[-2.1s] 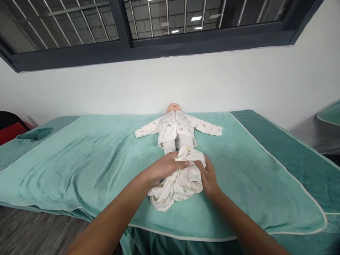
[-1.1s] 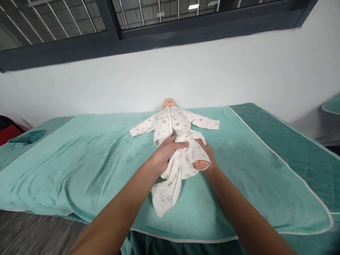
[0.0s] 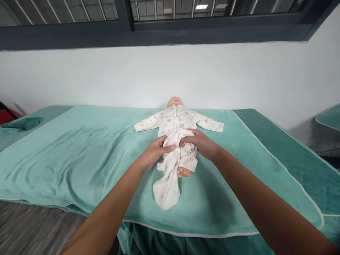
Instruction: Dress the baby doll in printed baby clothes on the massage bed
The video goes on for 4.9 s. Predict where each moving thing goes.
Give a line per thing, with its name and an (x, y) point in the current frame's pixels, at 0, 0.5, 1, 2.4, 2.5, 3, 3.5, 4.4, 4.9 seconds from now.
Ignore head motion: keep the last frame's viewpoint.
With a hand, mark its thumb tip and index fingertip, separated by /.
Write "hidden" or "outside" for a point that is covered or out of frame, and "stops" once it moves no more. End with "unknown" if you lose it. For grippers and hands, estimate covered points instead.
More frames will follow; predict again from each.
white printed baby pants: (174, 162) (171, 161) (170, 163) (171, 165) (171, 165) (177, 160) (170, 158) (175, 167) (181, 181)
left hand: (176, 147)/(175, 142) (171, 136)/(174, 138) (170, 135)/(170, 137) (176, 147)/(177, 145) (172, 141)/(174, 142) (178, 147)/(180, 144) unknown
right hand: (181, 139)/(182, 143) (169, 144)/(170, 143) (169, 143)/(169, 143) (170, 144)/(169, 143) (169, 149)/(168, 148) (173, 137)/(169, 138) (173, 151)/(166, 146) (169, 150)/(172, 154) (174, 162)/(177, 163)

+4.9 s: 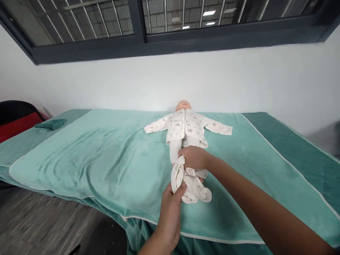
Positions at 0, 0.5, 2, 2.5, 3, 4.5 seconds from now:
white printed baby pants: (189, 181) (183, 178) (176, 167) (176, 173) (176, 168) (184, 160)
left hand: (185, 179)/(185, 174) (176, 172)/(176, 168) (167, 157)/(164, 155) (169, 177)/(167, 179) (164, 163)/(164, 166) (160, 159)/(162, 154)
right hand: (182, 163)/(185, 163) (178, 165)/(182, 165) (178, 165)/(174, 157) (181, 168)/(182, 166) (181, 160)/(180, 160) (198, 138)/(196, 145)

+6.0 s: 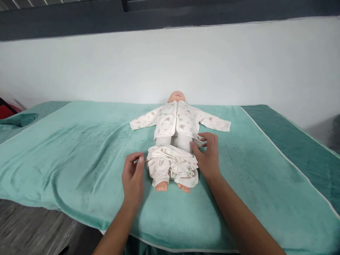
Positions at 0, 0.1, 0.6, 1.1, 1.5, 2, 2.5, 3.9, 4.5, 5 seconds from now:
white printed baby pants: (173, 165) (173, 165) (173, 165) (173, 165) (173, 165) (173, 165) (173, 165) (174, 156) (176, 147) (176, 151)
left hand: (143, 158)/(144, 154) (156, 140)/(154, 135) (169, 127)/(169, 129) (163, 124)/(163, 127) (137, 120)/(137, 125) (134, 133)/(132, 133) (161, 140)/(160, 142) (153, 128)/(150, 132) (158, 115)/(155, 118) unknown
right hand: (193, 142)/(197, 135) (188, 137)/(188, 131) (180, 128)/(182, 134) (181, 128)/(183, 131) (212, 120)/(217, 120) (230, 138)/(232, 132) (191, 150)/(192, 152) (197, 129)/(198, 133) (196, 116)/(198, 119) (188, 132)/(191, 133)

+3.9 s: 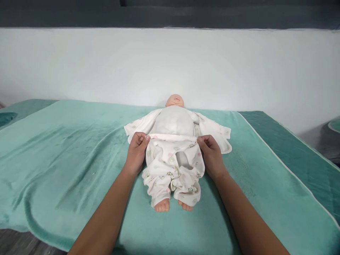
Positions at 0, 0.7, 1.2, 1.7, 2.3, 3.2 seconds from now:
white printed baby pants: (173, 167) (175, 156) (174, 160) stops
left hand: (149, 135)/(147, 139) (155, 120)/(152, 123) unknown
right hand: (198, 137)/(199, 141) (196, 123)/(198, 125) (187, 139)/(190, 140) (188, 141)/(192, 142) (187, 132)/(193, 133) (188, 126)/(191, 130)

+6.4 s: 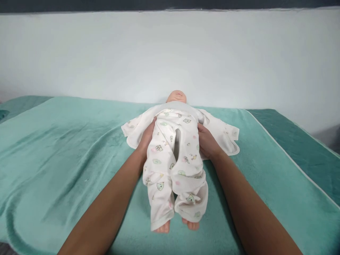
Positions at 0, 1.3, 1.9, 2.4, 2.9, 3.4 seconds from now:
right hand: (187, 131)/(186, 126) (197, 124)/(200, 125) (194, 119)/(197, 122) (189, 114)/(190, 118) (184, 111)/(188, 113) (182, 108)/(187, 115)

